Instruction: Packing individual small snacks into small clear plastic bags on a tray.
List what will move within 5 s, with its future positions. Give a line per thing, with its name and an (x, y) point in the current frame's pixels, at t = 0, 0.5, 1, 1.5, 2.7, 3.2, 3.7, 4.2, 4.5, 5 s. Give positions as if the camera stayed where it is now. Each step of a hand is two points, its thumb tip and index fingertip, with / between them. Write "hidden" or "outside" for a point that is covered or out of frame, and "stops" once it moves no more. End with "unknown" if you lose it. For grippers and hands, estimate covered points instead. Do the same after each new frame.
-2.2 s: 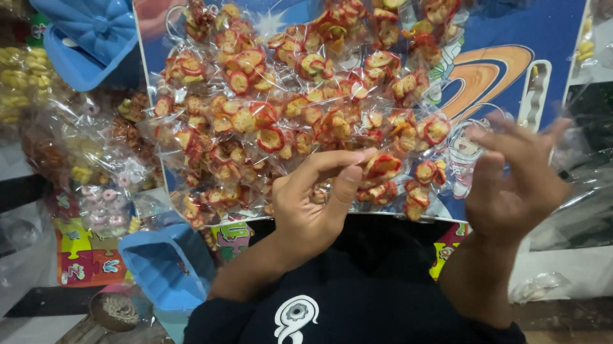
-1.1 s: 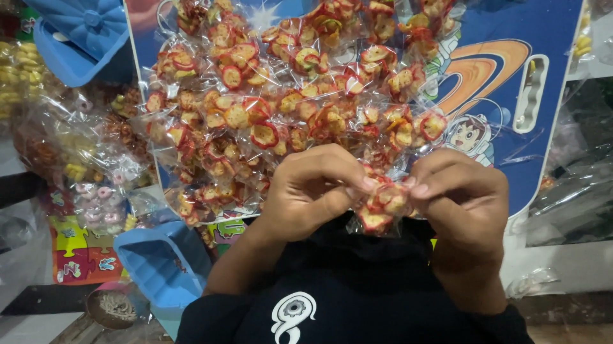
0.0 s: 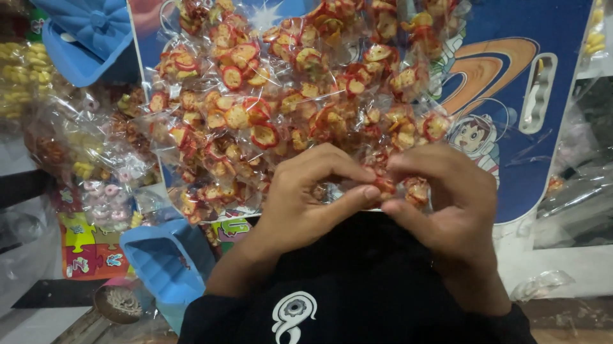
small clear bag of red-rimmed crackers: (382, 187) (270, 133) (183, 44) (197, 17) (178, 51) stops
small clear bag of red-rimmed crackers: hidden outside outside outside outside (378, 148) (354, 149) (347, 150) (356, 150) (392, 155)
left hand: (371, 195)/(370, 181) (242, 152)/(236, 135) (151, 30)/(173, 12) (207, 31)/outside (230, 173)/(218, 174) (377, 189)/(373, 129) (340, 163)/(337, 137) (329, 169)/(328, 152) (348, 160)/(344, 146) (384, 163)/(381, 146)
right hand: (381, 208)/(395, 165) (416, 167)/(419, 155) (497, 120)/(497, 101) (580, 9)/(559, 26) outside (408, 157)/(417, 147) (524, 178)/(488, 188) outside/(593, 174) (507, 194)/(489, 133) (403, 158)/(412, 160)

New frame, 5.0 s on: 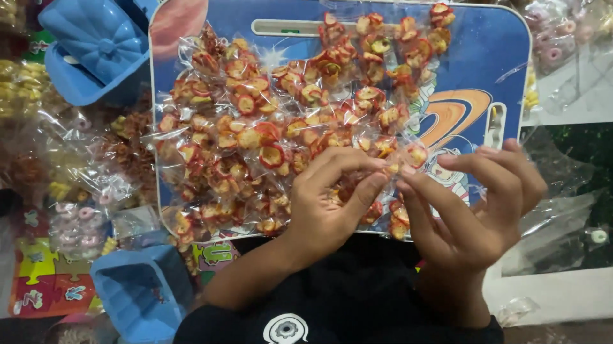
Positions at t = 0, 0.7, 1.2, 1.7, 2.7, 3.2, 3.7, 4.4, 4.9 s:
small clear bag of red-rimmed crackers: (391, 175) (383, 185) (382, 177) (344, 165) (365, 166) (366, 164) (371, 172) (365, 188) (371, 211)
left hand: (384, 182)/(381, 168) (378, 200)/(382, 175) (377, 186)/(380, 165) (326, 174)/(318, 156) (355, 170)/(349, 150) (362, 162)/(352, 152) (365, 175)/(359, 158) (354, 171)/(351, 159) (345, 194)/(353, 195)
right hand: (398, 179)/(406, 180) (386, 180)/(391, 177) (400, 164)/(400, 162) (551, 132)/(557, 128) (385, 163)/(389, 152) (449, 196)/(449, 203) (380, 173)/(386, 163) (384, 175)/(389, 163) (407, 207)/(397, 205)

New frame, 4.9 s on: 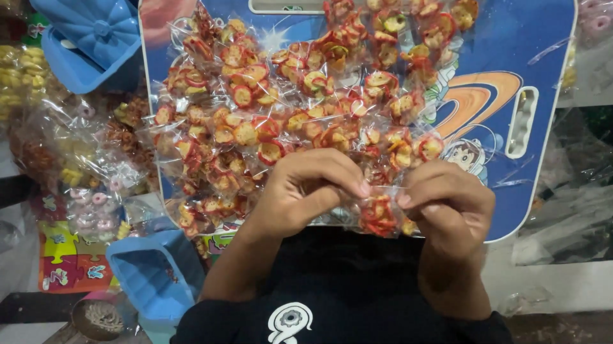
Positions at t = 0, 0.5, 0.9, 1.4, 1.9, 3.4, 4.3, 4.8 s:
small clear bag of red-rimmed crackers: (379, 211) (369, 195) (366, 203) (185, 151) (191, 122) hidden hidden hidden
small clear bag of red-rimmed crackers: (465, 11) (465, 11) (465, 11) (465, 11) (465, 11) outside (415, 210) (405, 197)
left hand: (352, 194)/(360, 195) (365, 200)/(358, 194) (353, 205)/(348, 208) (172, 155)/(151, 163) (196, 125)/(178, 118) (361, 228)/(370, 213) (385, 206)/(385, 175) (378, 191)/(381, 166)
right hand: (420, 207)/(408, 203) (367, 200)/(374, 168) (370, 203)/(368, 199) (444, 170)/(438, 153) (472, 157)/(465, 143) outside (430, 214)/(459, 163) (410, 180)/(426, 173)

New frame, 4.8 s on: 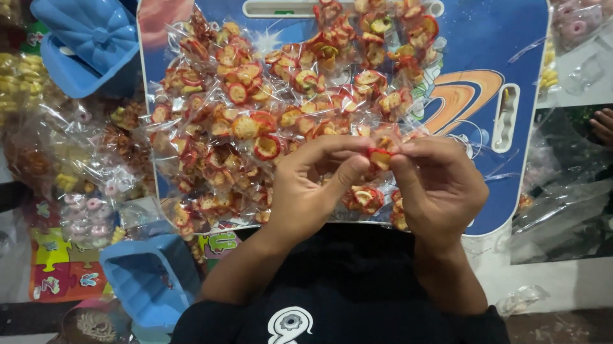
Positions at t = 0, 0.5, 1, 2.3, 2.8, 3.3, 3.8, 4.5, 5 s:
small clear bag of red-rimmed crackers: (382, 156) (373, 148) (362, 156) (360, 145) (359, 151) (396, 160) (390, 165) (368, 156) (370, 160)
left hand: (363, 168)/(366, 145) (357, 152)/(358, 134) (363, 164)/(363, 147) (339, 162)/(337, 142) (340, 160)/(337, 142) (386, 164)/(382, 146) (382, 169)/(381, 148) (359, 145)/(354, 135) (358, 159)/(359, 140)
right hand: (395, 161)/(410, 151) (389, 155)/(397, 152) (366, 147)/(374, 145) (457, 143)/(459, 124) (465, 136)/(465, 126) (407, 179)/(412, 150) (391, 165)/(405, 167) (377, 165)/(387, 146) (389, 162)/(402, 129)

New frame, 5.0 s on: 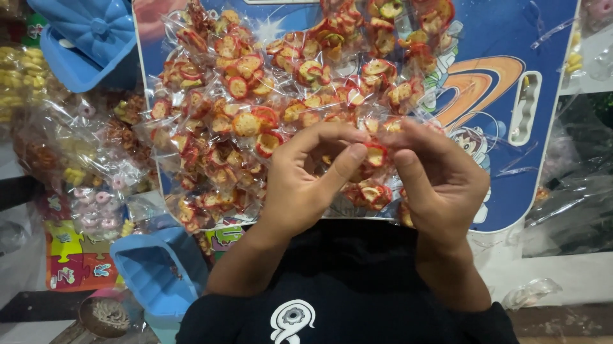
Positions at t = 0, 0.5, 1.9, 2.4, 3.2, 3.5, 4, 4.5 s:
small clear bag of red-rimmed crackers: (374, 157) (379, 158) (358, 194) (102, 28) (152, 40) (144, 41) stops
small clear bag of red-rimmed crackers: (417, 48) (417, 48) (417, 48) (417, 48) (417, 48) (417, 48) (422, 49) (453, 27)
left hand: (361, 156)/(362, 136) (357, 158)/(366, 143) (346, 214)/(345, 197) (87, 6)/outside (136, 20)/outside (98, 25)/outside (258, 225)/(255, 242) (382, 210)/(381, 209)
right hand: (394, 159)/(410, 123) (401, 162)/(406, 145) (375, 213)/(376, 202) (464, 159)/(460, 135) (449, 15)/(461, 4) (442, 32)/(458, 23) (437, 40)/(445, 30) (475, 31)/(494, 25)

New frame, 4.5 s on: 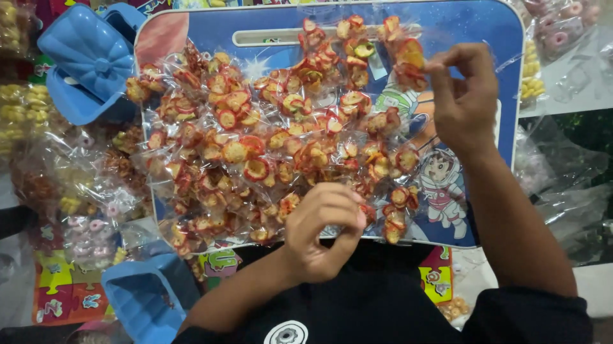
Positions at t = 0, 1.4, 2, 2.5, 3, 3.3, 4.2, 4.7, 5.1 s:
small clear bag of red-rimmed crackers: (410, 65) (372, 211) (350, 215) (350, 198) (368, 196) (366, 195) (374, 184) (372, 185) (355, 179)
left hand: (360, 225)/(358, 224) (369, 209)/(375, 195) (335, 195)/(340, 189) (334, 190)/(330, 163) (354, 195)/(355, 174) (354, 192)/(346, 167) (354, 185)/(347, 170) (365, 189)/(350, 161) (339, 172)/(337, 164)
right hand: (432, 67)/(446, 62) (383, 195)/(389, 192) (530, 180)/(533, 175) (563, 164)/(580, 166) (395, 210)/(407, 172) (386, 190)/(381, 176) (400, 181)/(396, 172) (390, 179)/(384, 171) (445, 192)/(445, 200)

